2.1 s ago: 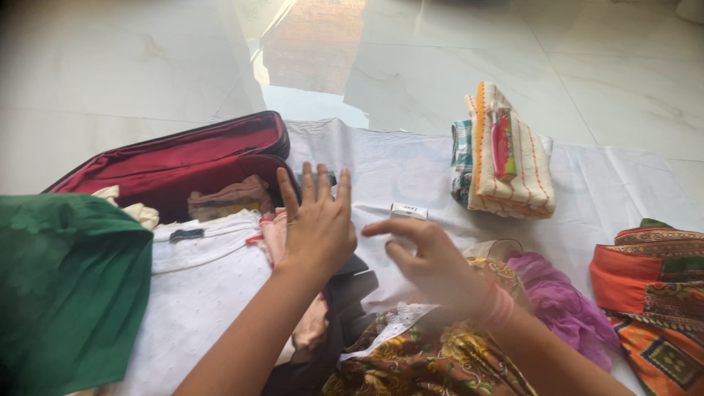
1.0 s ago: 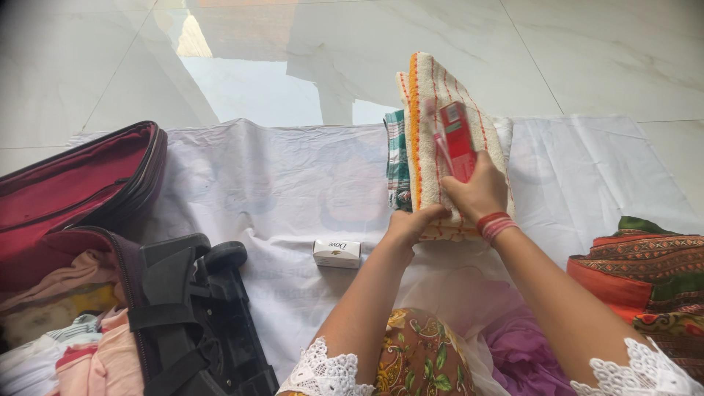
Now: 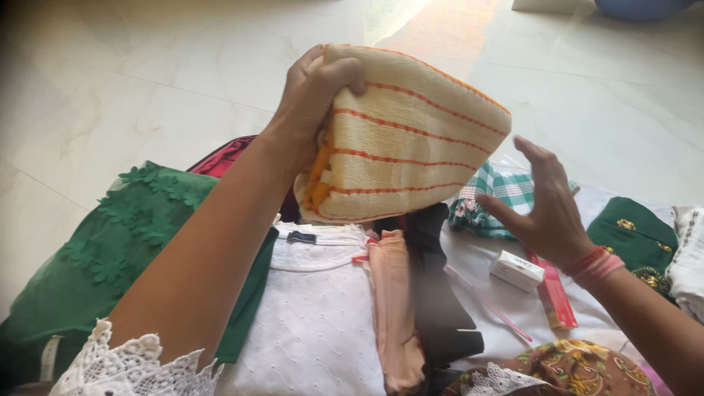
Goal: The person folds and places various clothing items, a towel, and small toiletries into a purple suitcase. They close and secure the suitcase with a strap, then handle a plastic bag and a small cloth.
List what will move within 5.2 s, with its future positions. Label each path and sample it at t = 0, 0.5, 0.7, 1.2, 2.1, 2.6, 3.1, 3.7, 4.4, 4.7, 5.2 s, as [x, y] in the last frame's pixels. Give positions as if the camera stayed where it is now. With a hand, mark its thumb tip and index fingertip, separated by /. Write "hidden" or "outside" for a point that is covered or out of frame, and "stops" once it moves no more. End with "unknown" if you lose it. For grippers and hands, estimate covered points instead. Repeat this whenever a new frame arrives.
cream towel with orange stripes: [398, 134] [256, 168] [260, 181] [283, 199] [235, 147] [270, 195] [262, 199] [298, 217] [284, 210] [280, 216] [291, 195]
left hand: [357, 79]/[358, 65] [191, 115]/[220, 118] [193, 130]/[213, 132] [241, 151]/[237, 145] [189, 207]/[195, 203] [206, 222]/[205, 217] [208, 205]/[214, 186] [245, 211]/[243, 219] [224, 210]/[228, 219] [228, 217]/[232, 222] [262, 169]/[262, 158]
right hand: [483, 206]/[520, 144] [311, 174]/[306, 125] [313, 194]/[313, 170] [353, 216]/[357, 221] [265, 158]/[261, 129] [244, 219]/[242, 210] [269, 227]/[271, 218] [336, 227]/[330, 223] [307, 207]/[315, 226] [307, 230]/[320, 223] [337, 207]/[336, 199]

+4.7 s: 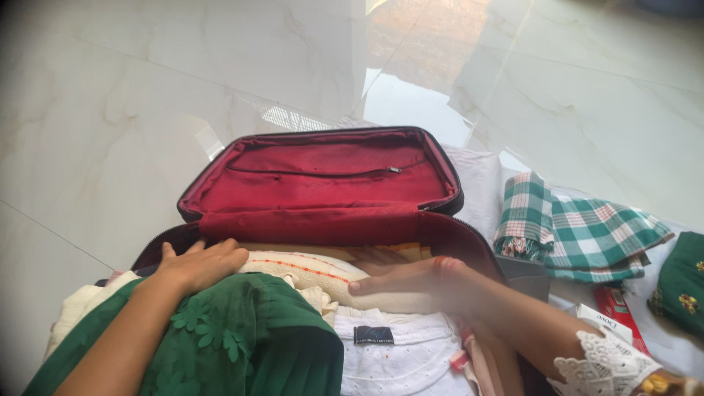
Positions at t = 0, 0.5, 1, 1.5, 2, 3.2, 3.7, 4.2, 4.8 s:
cream towel with orange stripes: [324, 275] [382, 291] [382, 291] [382, 291] [382, 291] [382, 291] [382, 291] hidden hidden
purple suitcase with red lining: [319, 253] [319, 253] [319, 253] [325, 247] [332, 237] [317, 189] [291, 341] hidden outside
left hand: [239, 258]/[240, 258] [305, 217]/[297, 193] [461, 220]/[453, 179] [345, 201]/[322, 187] [356, 215]/[331, 198] [294, 149]/[285, 116] [314, 257]/[318, 206] outside outside
right hand: [358, 291]/[359, 264] [414, 274]/[402, 254] [627, 246]/[604, 233] [445, 174]/[471, 166] [450, 173]/[448, 160] [477, 186]/[482, 144] [599, 126]/[603, 5] outside outside

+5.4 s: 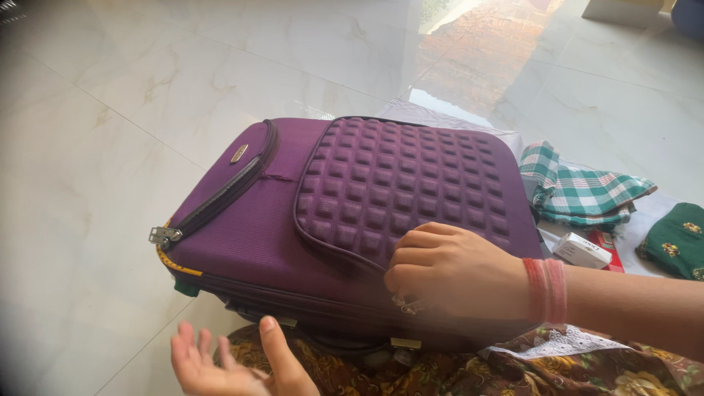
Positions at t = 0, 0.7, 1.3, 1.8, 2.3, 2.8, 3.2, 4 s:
purple suitcase with red lining: [352, 231] [353, 231] [350, 240] [350, 236] [347, 230] [356, 229] [339, 214] [357, 199]
left hand: [268, 323]/[188, 333] [273, 220]/[273, 197] [315, 220]/[277, 219] [325, 227]/[291, 237] [334, 220]/[308, 227] [332, 231]/[311, 230] [311, 194]/[276, 194] [309, 187]/[270, 174]
right hand: [415, 313]/[400, 293] [293, 222]/[284, 212] [282, 202]/[284, 196] [292, 224]/[295, 217] [331, 122]/[333, 122] [428, 125]/[436, 133] [501, 195]/[513, 170] [539, 187]/[524, 181]

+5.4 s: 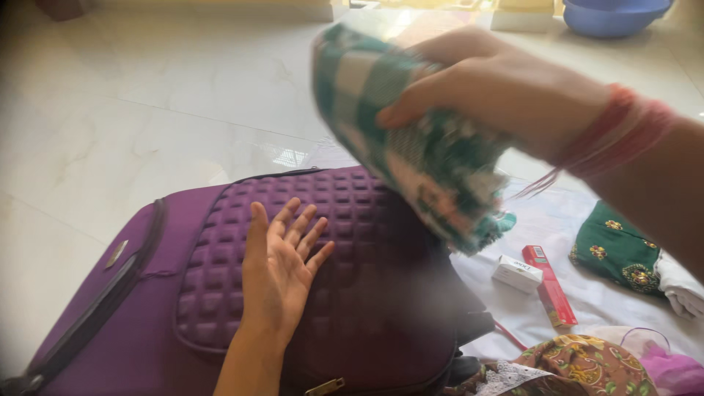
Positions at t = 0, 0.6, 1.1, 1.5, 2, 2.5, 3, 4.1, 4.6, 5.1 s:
purple suitcase with red lining: [259, 291] [259, 291] [259, 291] [259, 291] [277, 330] [271, 341] [242, 335] [256, 342] stops
green and white plaid cloth: [407, 137] [269, 301] [288, 339] [31, 346] [1, 383] [141, 358] [250, 328] hidden hidden hidden
left hand: [250, 208]/[297, 201] [201, 293]/[249, 270] [212, 311]/[254, 277] outside/[20, 327] outside [108, 329]/[137, 313] [257, 250]/[260, 212] [143, 311]/[144, 253] [368, 246]/[382, 184] [549, 241]/[582, 212]
right hand: [411, 116]/[404, 106] [305, 233]/[313, 237] [337, 258]/[333, 265] [223, 229]/[206, 205] [219, 272]/[144, 263] [243, 240]/[191, 258] [237, 244]/[185, 261] [228, 275]/[164, 273] [370, 257]/[357, 216] [592, 256]/[599, 224]

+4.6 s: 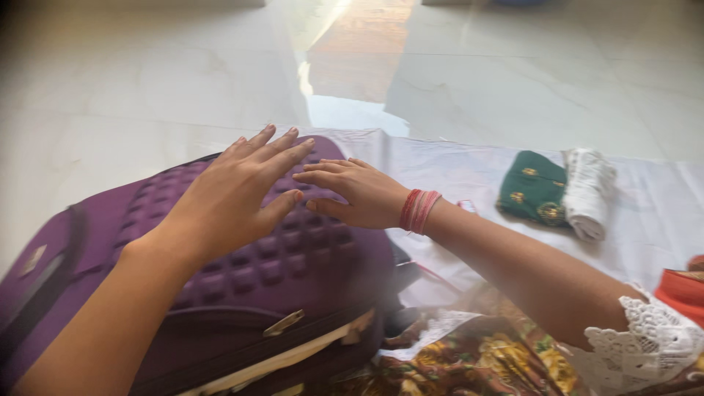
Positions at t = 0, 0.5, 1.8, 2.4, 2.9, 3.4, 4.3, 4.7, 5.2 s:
purple suitcase with red lining: [204, 275] [204, 275] [204, 275] [204, 275] [204, 275] [204, 275] [218, 305] [217, 296] [207, 310]
dark green cloth with gold embroidery: [533, 190] [533, 190] [521, 152] [292, 123] [18, 299] outside stops
white cloth with dark striped border: [588, 192] [588, 192] [583, 173] [437, 88] [175, 181] [33, 250] [177, 272] [244, 221] [189, 252]
left hand: [300, 196]/[306, 143] [470, 189]/[494, 161] [508, 159]/[500, 153] [272, 141]/[285, 128] outside outside/[83, 226] [167, 251]/[197, 239] [204, 171]/[231, 164] [171, 287]/[185, 240]
right hand: [308, 210]/[296, 179] [509, 199]/[513, 172] [600, 182]/[586, 175] [484, 97]/[436, 92] [221, 171]/[193, 180] [70, 224]/[88, 203] [221, 229]/[222, 201] [212, 235]/[212, 202] [202, 258]/[159, 211]

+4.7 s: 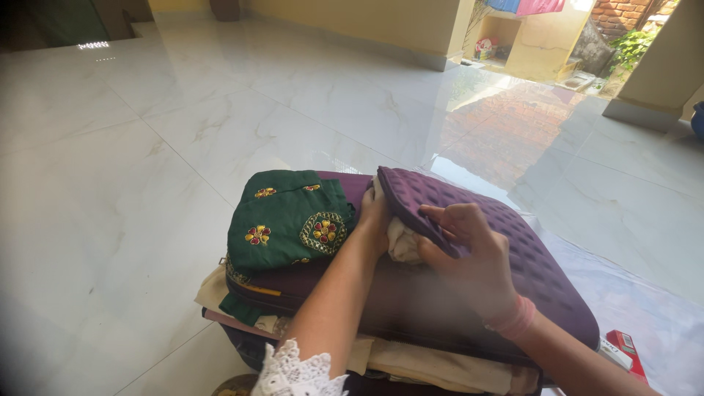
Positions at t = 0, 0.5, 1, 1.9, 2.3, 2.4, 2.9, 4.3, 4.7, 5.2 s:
purple suitcase with red lining: [401, 286] [392, 290] [390, 274] [396, 271] [403, 280] [406, 280] [391, 280] [364, 293] [366, 295] [382, 295]
dark green cloth with gold embroidery: [288, 220] [288, 220] [283, 216] [304, 206] [319, 183] [333, 181] [393, 209] [362, 226] [355, 213] hidden
left hand: [391, 181]/[408, 184] [363, 261]/[385, 231] [303, 298]/[288, 205] [297, 204]/[274, 201] [310, 177]/[310, 169] [317, 174]/[339, 166] [373, 219]/[361, 151] [370, 268]/[373, 215] [415, 266]/[396, 225] [342, 264]/[334, 226]
right hand: [424, 238]/[440, 215] [414, 253]/[413, 206] [433, 236]/[424, 199] [443, 232]/[418, 192] [441, 222]/[408, 194] [450, 211]/[448, 198] [439, 204]/[411, 175] [396, 245]/[384, 190] [387, 256]/[374, 205] [396, 300]/[365, 248]

